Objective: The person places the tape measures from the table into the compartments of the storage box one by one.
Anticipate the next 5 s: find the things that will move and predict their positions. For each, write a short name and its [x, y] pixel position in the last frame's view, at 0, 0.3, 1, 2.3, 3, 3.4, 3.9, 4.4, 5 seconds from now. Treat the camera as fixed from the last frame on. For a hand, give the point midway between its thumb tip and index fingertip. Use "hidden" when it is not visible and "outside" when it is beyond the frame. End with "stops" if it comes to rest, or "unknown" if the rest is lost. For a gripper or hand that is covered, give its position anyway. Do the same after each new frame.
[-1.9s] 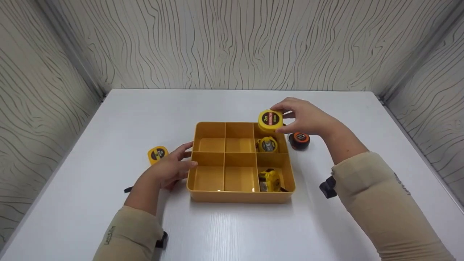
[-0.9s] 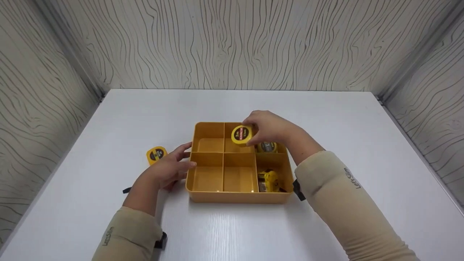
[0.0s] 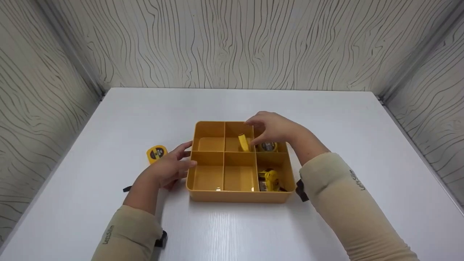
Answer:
black and orange tape measure: [299, 140] [299, 140] [299, 140] [299, 140] [298, 138] [299, 135] [300, 122] [299, 112] [282, 112]
right hand: [253, 141] [257, 137] [273, 127] [305, 138] [304, 146] [305, 143] [308, 130] [305, 120] [289, 122]

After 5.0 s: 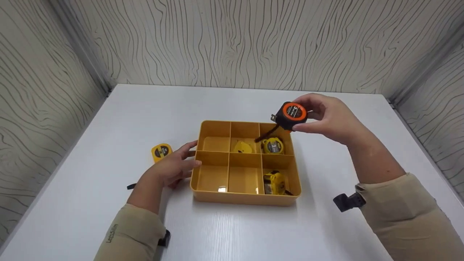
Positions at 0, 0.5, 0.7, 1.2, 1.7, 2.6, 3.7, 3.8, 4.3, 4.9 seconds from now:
black and orange tape measure: [291, 115] [273, 137] [268, 145] [258, 162] [254, 160] [248, 174] [242, 186] stops
right hand: [297, 124] [278, 145] [273, 153] [264, 171] [260, 169] [255, 181] [267, 157] [272, 153] [291, 142] [301, 145]

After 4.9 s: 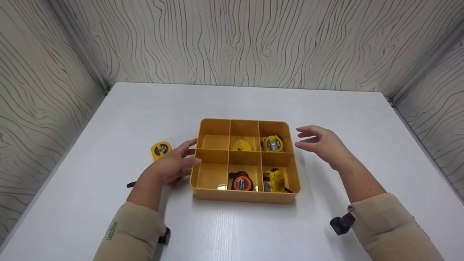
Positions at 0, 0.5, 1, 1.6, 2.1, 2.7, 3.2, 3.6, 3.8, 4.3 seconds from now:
left hand: [207, 156] [207, 156] [207, 156] [207, 155] [191, 149] [180, 164] [181, 176] stops
right hand: [301, 143] [296, 152] [292, 155] stops

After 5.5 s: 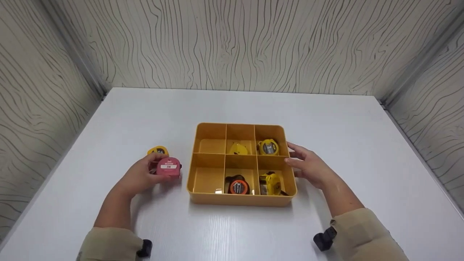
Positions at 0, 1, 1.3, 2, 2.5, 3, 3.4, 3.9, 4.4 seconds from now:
pink tape measure: [169, 168] [173, 143] [182, 133] [193, 129] [197, 130] [202, 130] [205, 147] [214, 148] [214, 148]
left hand: [176, 174] [181, 148] [189, 139] [200, 135] [204, 136] [208, 136] [210, 138] [208, 137] [203, 132]

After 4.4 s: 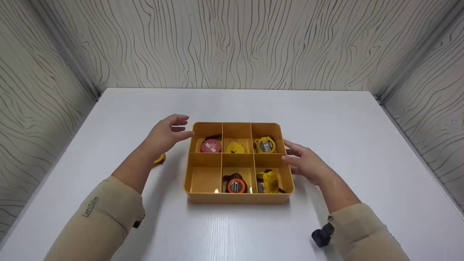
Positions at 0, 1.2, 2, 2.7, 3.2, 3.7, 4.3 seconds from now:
left hand: [199, 132] [162, 142] [159, 156] [159, 162] [159, 163] [160, 164] [165, 160]

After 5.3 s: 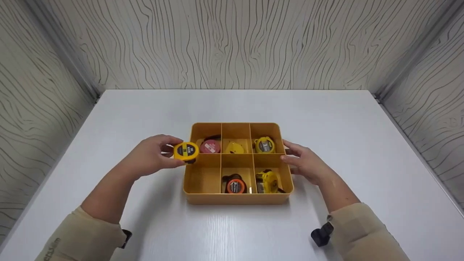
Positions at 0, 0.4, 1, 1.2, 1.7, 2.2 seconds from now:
golden-yellow tape measure with black label: [186, 152] [196, 159] [205, 164] [204, 165] [205, 168] [202, 180]
left hand: [190, 160] [199, 166] [208, 171] [207, 172] [209, 176] [207, 169]

